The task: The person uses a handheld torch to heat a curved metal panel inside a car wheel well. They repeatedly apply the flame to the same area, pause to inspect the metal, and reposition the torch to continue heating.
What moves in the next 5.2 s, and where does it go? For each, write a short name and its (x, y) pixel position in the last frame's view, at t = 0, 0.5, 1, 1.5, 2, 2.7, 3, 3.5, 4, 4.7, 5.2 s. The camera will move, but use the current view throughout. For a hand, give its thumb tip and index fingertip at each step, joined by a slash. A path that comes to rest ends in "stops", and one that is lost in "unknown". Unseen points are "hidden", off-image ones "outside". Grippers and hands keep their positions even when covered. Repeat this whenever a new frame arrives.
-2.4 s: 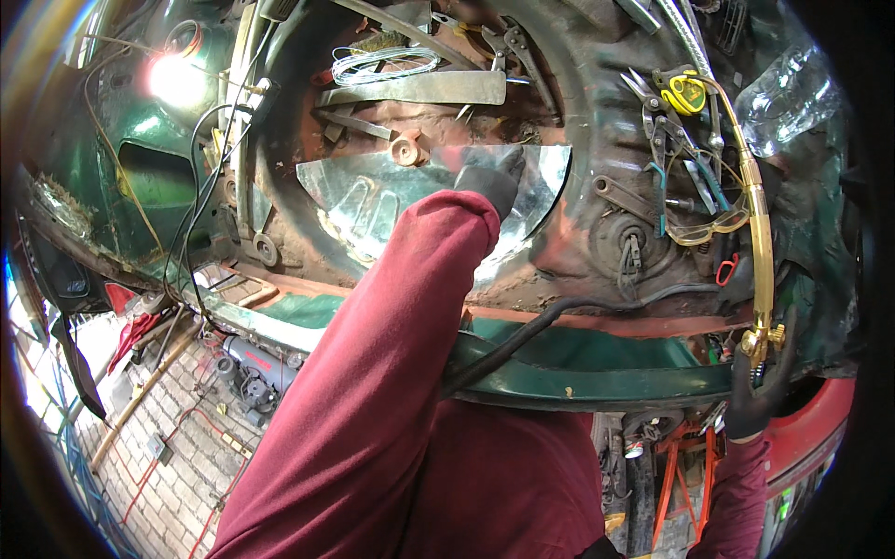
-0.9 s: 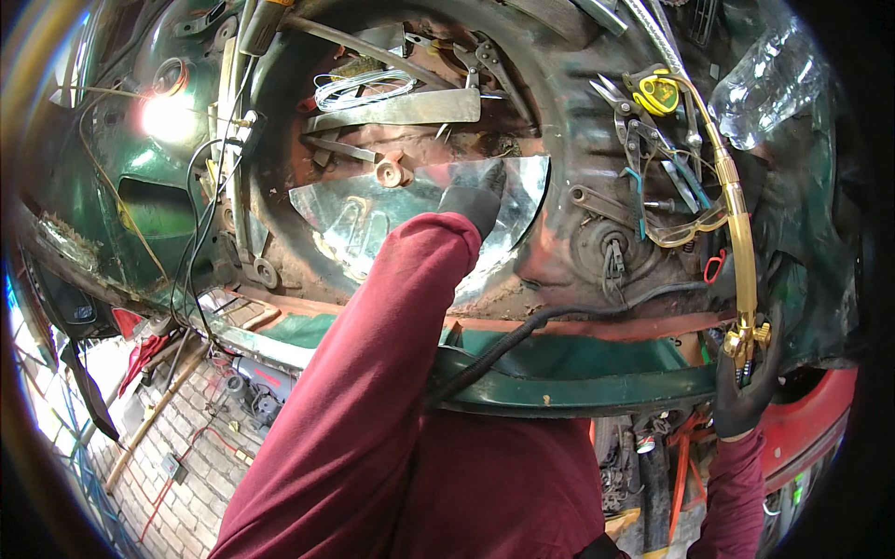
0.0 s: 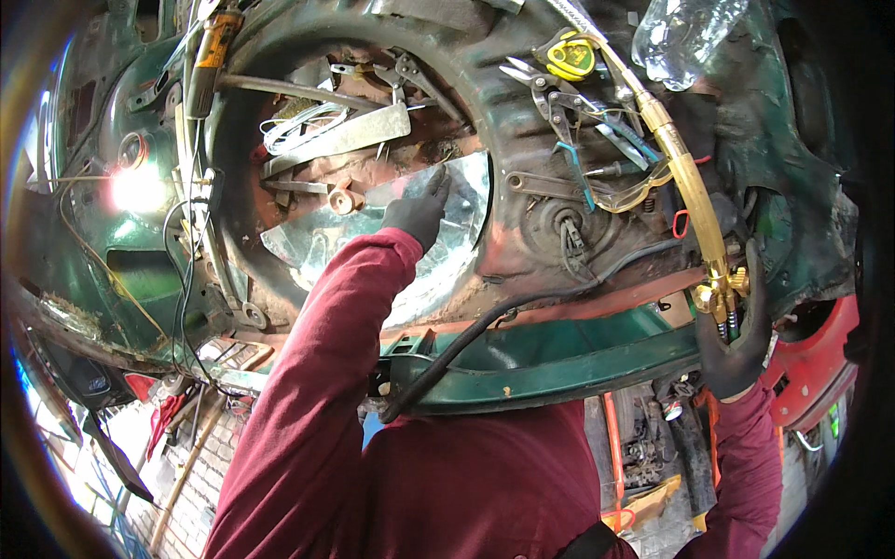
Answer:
left hand: (432, 212)/(446, 179) (433, 201)/(449, 176) (416, 194)/(449, 174) (415, 193)/(450, 174) (416, 193)/(450, 173) (414, 193)/(452, 172) (412, 194)/(449, 172) (455, 217)/(469, 185) (463, 213)/(469, 186) (441, 202)/(466, 183) (445, 201)/(466, 182)

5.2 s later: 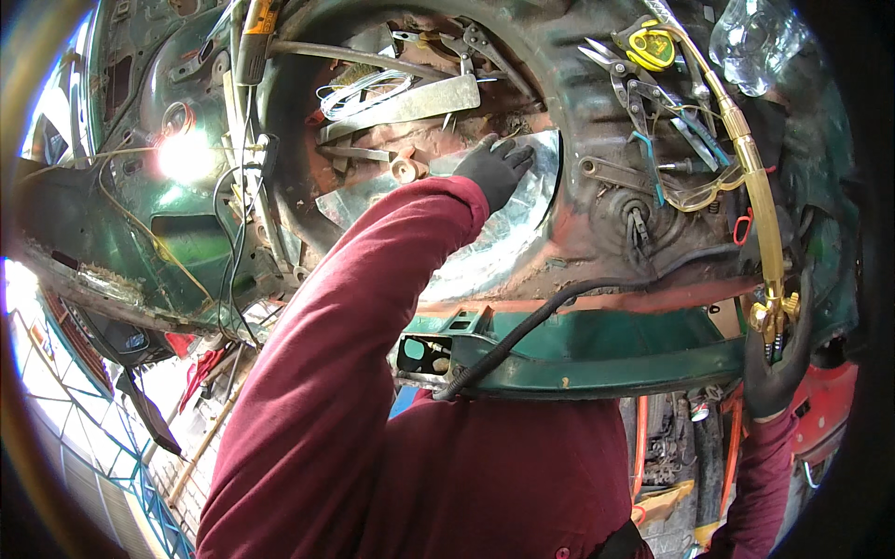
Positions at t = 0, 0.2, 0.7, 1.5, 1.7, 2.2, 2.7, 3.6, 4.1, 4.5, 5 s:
brass gas welding torch: (751, 161) (747, 157) (740, 157) (743, 165) (743, 163) (747, 160) (755, 134) (571, 447) (523, 474) (509, 451) (504, 445)
green lighter: hidden hidden hidden (603, 6) (604, 2) (538, 29) (296, 375) (402, 409) (363, 413) (366, 411) (376, 429)
left hand: (507, 176)/(529, 159) (507, 177)/(528, 157) (510, 185)/(525, 159) (552, 26)/(541, 15) (602, 18)/(576, 3) (547, 52)/(515, 39) (319, 355)/(304, 333) (357, 373)/(393, 359) (314, 369)/(364, 385) (306, 381)/(349, 355) (345, 391)/(377, 392)
right hand: (764, 324)/(801, 280) (768, 319)/(805, 276) (758, 310)/(803, 264) (750, 310)/(796, 265) (751, 309)/(791, 266) (750, 308)/(774, 273) (771, 326)/(788, 290) (684, 492)/(700, 494) (662, 519)/(675, 497) (670, 505)/(670, 484) (658, 502)/(665, 469)

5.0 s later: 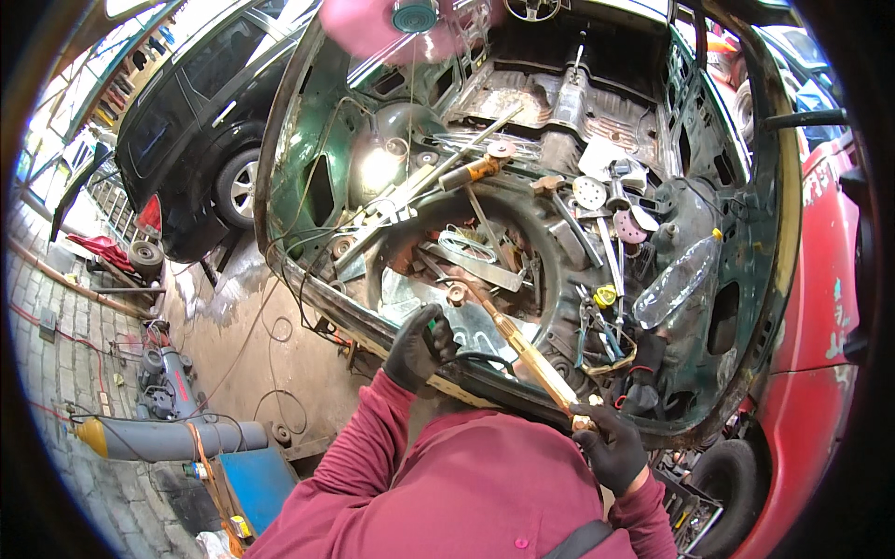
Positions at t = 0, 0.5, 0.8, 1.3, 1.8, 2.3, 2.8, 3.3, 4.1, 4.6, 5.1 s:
brass gas welding torch: (513, 340) (508, 335) (506, 340) (511, 345) (508, 329) (502, 330) (505, 322) (501, 324) (460, 327) (392, 385) (390, 386)
green lighter: (432, 326) (436, 311) (429, 308) (426, 303) (430, 308) (423, 298) (431, 300) (423, 294) (389, 328) (366, 395) (396, 413)
left hand: (427, 305)/(438, 318) (411, 286)/(443, 292) (411, 284)/(441, 299) (416, 284)/(434, 301) (407, 282)/(445, 295) (413, 275)/(430, 291) (411, 273)/(446, 278) (415, 271)/(431, 289) (372, 311)/(396, 321) (352, 384)/(367, 388) (387, 399)/(402, 400)
right hand: (573, 437)/(575, 413) (577, 439)/(577, 415) (573, 441)/(574, 421) (571, 443)/(572, 424) (572, 432)/(572, 410) (568, 431)/(568, 411) (568, 424)/(566, 402) (565, 429)/(563, 409) (539, 408)/(531, 387) (456, 411)/(448, 401) (444, 408)/(441, 401)

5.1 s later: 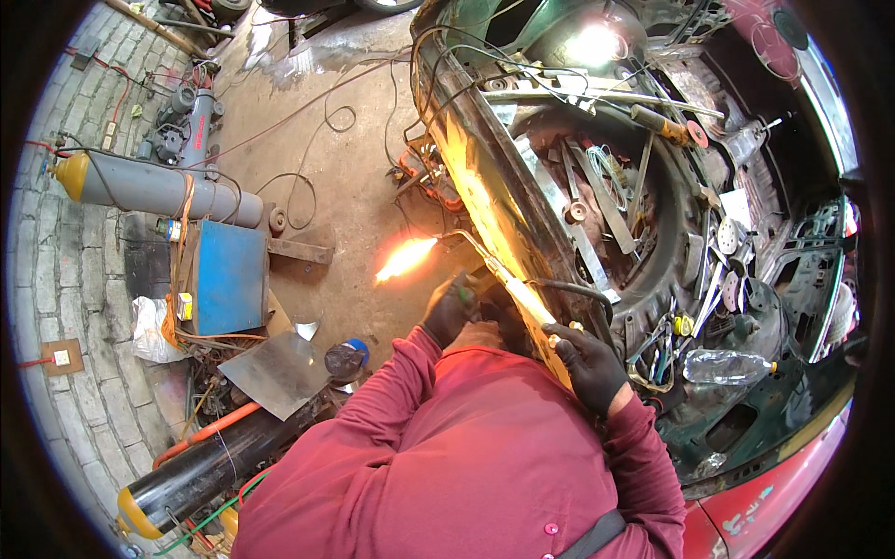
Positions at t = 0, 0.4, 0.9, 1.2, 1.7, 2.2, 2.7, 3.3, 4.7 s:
brass gas welding torch: (506, 277) (515, 277) (527, 280) (523, 276) (529, 265) (572, 282) (584, 284) (594, 292) (542, 299)
green lighter: (464, 295) (482, 286) (492, 285) (499, 285) (511, 284) (565, 381) (568, 395) (569, 402) hidden
left hand: (461, 273)/(475, 283) (506, 277)/(518, 282) (524, 277)/(536, 277) (531, 286)/(530, 292) (537, 294)/(527, 298) (580, 395)/(611, 364) (586, 402)/(615, 375) (582, 406)/(619, 380) (487, 291)/(485, 299)
right hand: (558, 343)/(549, 329) (550, 354)/(548, 336) (569, 347)/(574, 323) (574, 334)/(570, 348) (593, 346)/(576, 348) (623, 363)/(596, 362) (630, 369)/(600, 372) (630, 376)/(603, 377) (603, 368)/(581, 377)

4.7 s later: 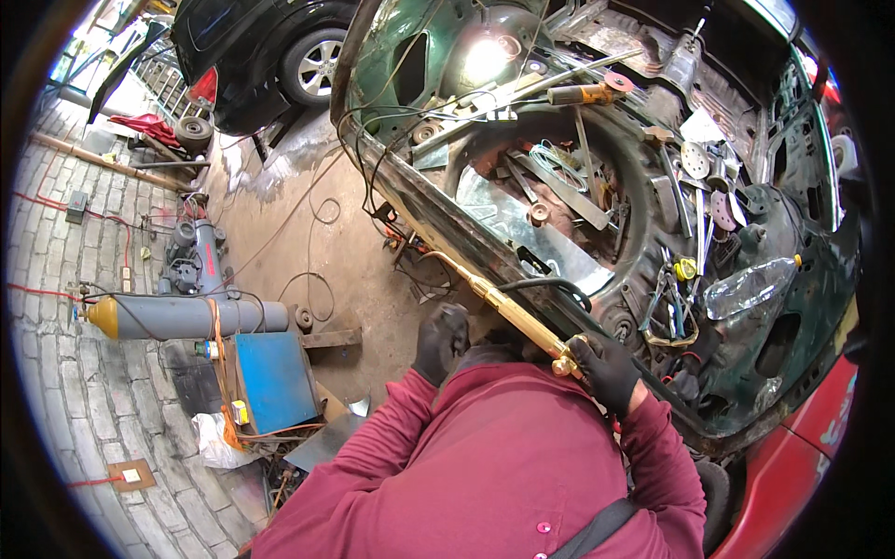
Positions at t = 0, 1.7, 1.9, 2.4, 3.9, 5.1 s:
green lighter: hidden (485, 341) (436, 318) (431, 306) (500, 358) (507, 362)
left hand: (455, 309)/(458, 316) (527, 355)/(527, 336) (436, 302)/(444, 311) (422, 292)/(430, 299) (519, 366)/(521, 343) (522, 370)/(532, 340)
right hand: (575, 339)/(567, 355) (547, 330)/(552, 351) (548, 326)/(546, 346) (546, 331)/(545, 348) (528, 334)/(538, 348) (538, 333)/(537, 343)

